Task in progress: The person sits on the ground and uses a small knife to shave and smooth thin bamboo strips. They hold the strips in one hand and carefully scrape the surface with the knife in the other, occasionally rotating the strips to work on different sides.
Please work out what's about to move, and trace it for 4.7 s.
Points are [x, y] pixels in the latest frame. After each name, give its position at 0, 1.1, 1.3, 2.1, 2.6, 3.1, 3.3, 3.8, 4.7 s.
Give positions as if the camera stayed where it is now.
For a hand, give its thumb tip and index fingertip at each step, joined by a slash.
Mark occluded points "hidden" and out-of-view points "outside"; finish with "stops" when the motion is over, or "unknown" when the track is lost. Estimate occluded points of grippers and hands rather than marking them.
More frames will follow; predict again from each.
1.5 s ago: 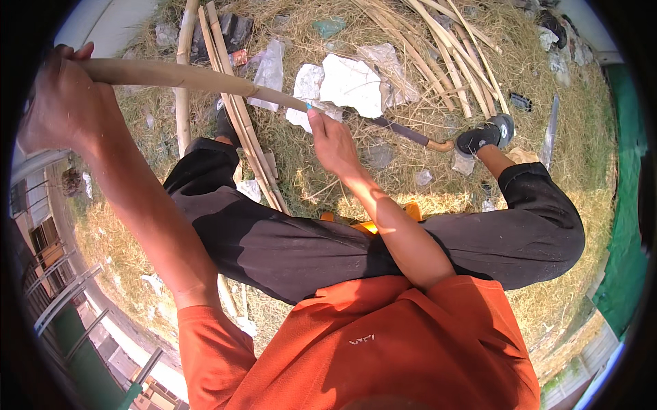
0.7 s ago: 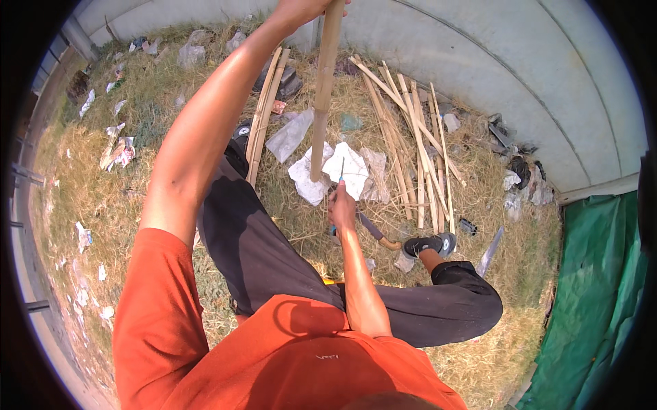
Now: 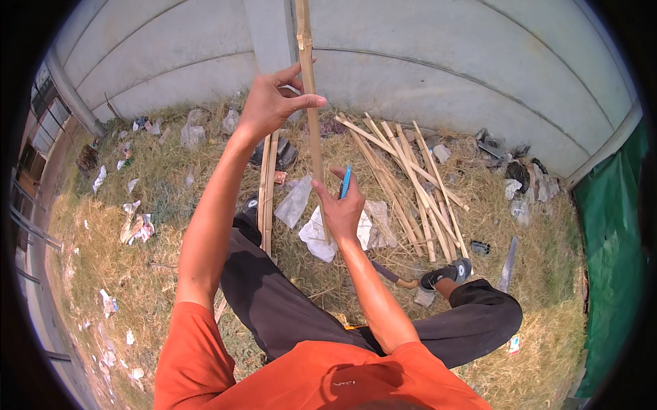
split bamboo strip: [311, 108] [316, 165] [321, 178] [313, 210] [321, 209] [277, 195] [263, 185] [268, 197] [262, 210]
small blue-handled knife: [346, 181] [342, 218] [349, 210] [342, 233] [342, 218] [315, 238] [323, 230] [308, 236] [299, 238]
left hand: [323, 102]/[310, 63] [315, 124]/[318, 97] [318, 152]/[323, 127] [289, 141]/[286, 146] [315, 193]/[308, 190] [259, 139]/[254, 129] [238, 135]/[231, 127] [255, 183]/[251, 171] [224, 196]/[229, 175]
right hand: [319, 182]/[335, 176] [308, 231]/[324, 209] [321, 215]/[327, 208] [331, 244]/[330, 251] [335, 224]/[320, 239] [309, 246]/[300, 256] [310, 232]/[315, 233] [300, 247]/[305, 246] [298, 248]/[300, 243]

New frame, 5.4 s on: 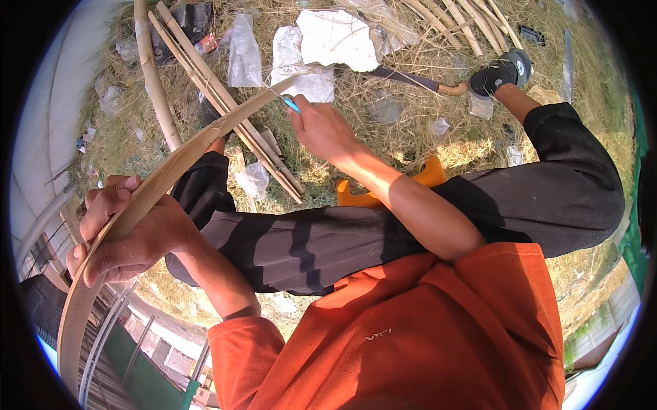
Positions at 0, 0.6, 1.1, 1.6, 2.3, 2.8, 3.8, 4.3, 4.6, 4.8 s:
split bamboo strip: [164, 176] [160, 176] [161, 181] [122, 217] [108, 274] [120, 274] stops
small blue-handled knife: [288, 101] [294, 89] [289, 93] [278, 100] [305, 101] [283, 108] [303, 96] [276, 136] [260, 123] [276, 111]
left hand: [97, 295]/[73, 233] [97, 292]/[77, 232] [100, 287]/[83, 232] [99, 261]/[96, 221] [117, 258]/[126, 207] [124, 273]/[126, 219] [120, 275]/[123, 223] [120, 274]/[123, 223] [126, 278]/[129, 227] [126, 278]/[130, 228]
right hand: [292, 112]/[296, 108] [301, 101]/[308, 99] [294, 101]/[302, 106] [281, 108]/[291, 109] [310, 105]/[322, 114] [287, 109]/[297, 113] [309, 101]/[326, 113] [276, 151]/[292, 160] [265, 140]/[284, 144] [279, 121]/[296, 136]

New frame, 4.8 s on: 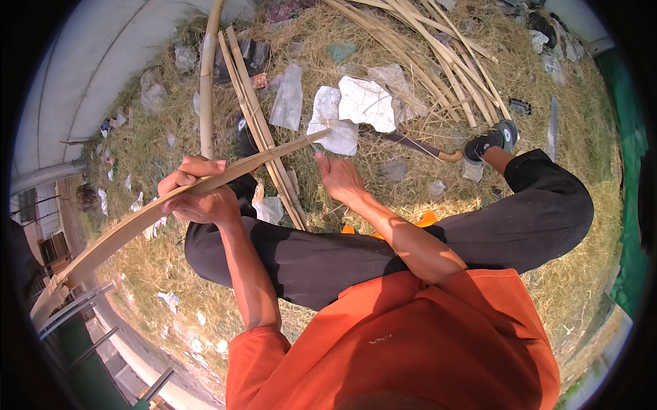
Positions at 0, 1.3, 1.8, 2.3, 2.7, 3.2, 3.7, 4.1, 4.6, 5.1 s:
split bamboo strip: [164, 206] [164, 211] [161, 213] [159, 212] [161, 213] [155, 204] [159, 205] [162, 203] [152, 200] [163, 200]
small blue-handled knife: [315, 151] [328, 138] [291, 162] [306, 151] [310, 151] [288, 154] [326, 145] [299, 147] [321, 140] [337, 141]
left hand: [172, 213]/[192, 178] [167, 214]/[191, 180] [173, 213]/[191, 177] [165, 210]/[187, 177] [165, 205]/[184, 176] [157, 195]/[185, 179] [165, 191]/[196, 175] stops
right hand: [317, 158]/[325, 175] [331, 141]/[338, 159] [299, 163]/[310, 182] [310, 156]/[319, 174] [313, 154]/[321, 172] [289, 166]/[301, 176] [331, 152]/[336, 169] [303, 151]/[313, 170] [321, 145]/[329, 155] [341, 143]/[348, 156]

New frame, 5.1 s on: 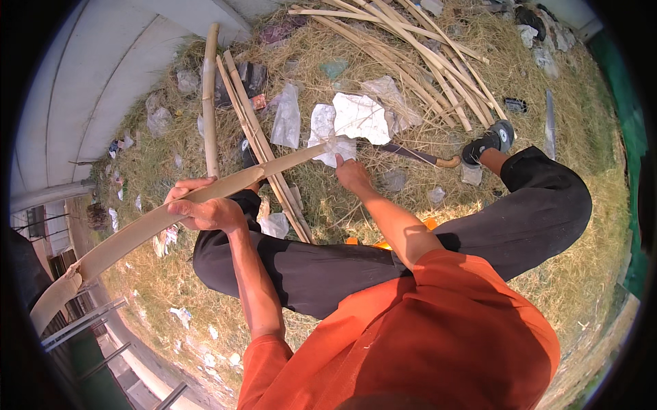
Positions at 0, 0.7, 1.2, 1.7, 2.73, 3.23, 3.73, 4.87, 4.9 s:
split bamboo strip: [169, 213] [176, 211] [167, 217] [171, 221] [188, 250] [167, 259] [169, 251] [168, 235] [165, 235]
small blue-handled knife: [336, 153] [308, 161] [323, 158] [341, 154] [310, 182] [261, 219] [273, 201] [288, 179] [298, 175]
left hand: [169, 207]/[188, 190] [178, 207]/[205, 190] [178, 216]/[203, 190] [182, 221]/[205, 195] [214, 238]/[228, 208] [208, 232]/[224, 202] [201, 221]/[222, 199] [201, 211]/[228, 195] [201, 209]/[226, 193]
right hand: [339, 155]/[347, 167] [315, 162]/[322, 180] [326, 156]/[336, 173] [338, 158]/[351, 166] [308, 186]/[320, 201] [268, 227]/[283, 236] [276, 214]/[293, 221] [294, 189]/[307, 199] [296, 186]/[309, 195]

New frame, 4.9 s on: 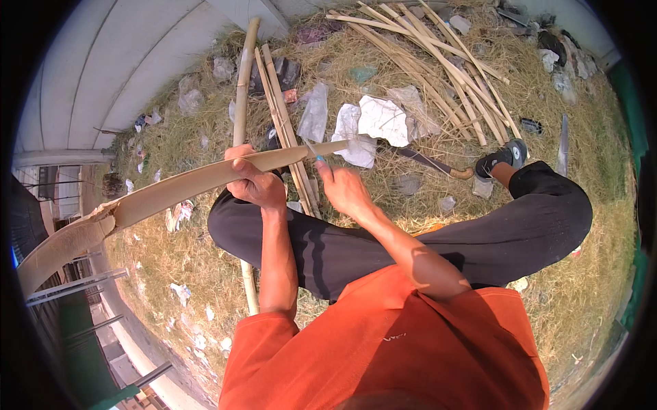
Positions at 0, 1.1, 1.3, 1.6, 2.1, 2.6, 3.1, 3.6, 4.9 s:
split bamboo strip: [193, 181] [162, 263] [165, 255] [181, 245] [191, 253] [183, 255] [182, 254] [177, 251] [209, 217]
small blue-handled knife: [318, 157] [210, 235] [259, 201] [278, 186] [272, 207] [236, 242] [230, 238] [293, 193] [326, 170]
left hand: [232, 161]/[254, 156] [54, 320]/[68, 288] [49, 317]/[64, 285] [50, 319]/[64, 291] [64, 341]/[75, 301] [55, 323]/[75, 301] [55, 323]/[71, 295] [45, 297]/[62, 269] unknown
right hand: [316, 165]/[326, 177] [220, 254]/[243, 248] [257, 225]/[279, 225] [280, 207]/[295, 208] [279, 223]/[300, 226] [247, 267]/[270, 258] [247, 257]/[271, 249] [306, 204]/[323, 204] [340, 178]/[348, 195]

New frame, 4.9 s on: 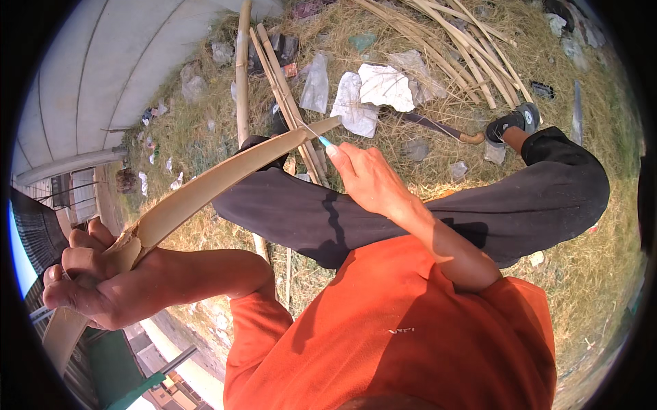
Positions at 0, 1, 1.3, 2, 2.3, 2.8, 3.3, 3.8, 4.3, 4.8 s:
split bamboo strip: [190, 197] [190, 187] [184, 192] [180, 203] [188, 213] [197, 204] [155, 94] [207, 79] [255, 77] [286, 81]
small blue-handled knife: [322, 140] [311, 134] [330, 129] [325, 111] [320, 112] [396, 103] [323, 137] [350, 137] [345, 137] [318, 109]
left hand: [46, 298]/[63, 261] [42, 269]/[60, 245] [47, 284]/[62, 250] [52, 308]/[62, 277] [66, 326]/[80, 308] [67, 328]/[75, 299] unknown
right hand: [337, 148]/[349, 166] [312, 142]/[327, 156] [332, 135]/[347, 143] [306, 128]/[313, 130] [306, 128]/[312, 130] [375, 117]/[379, 121] [316, 149]/[317, 136] [338, 150]/[346, 139] [331, 146]/[340, 142] [313, 120]/[324, 115]

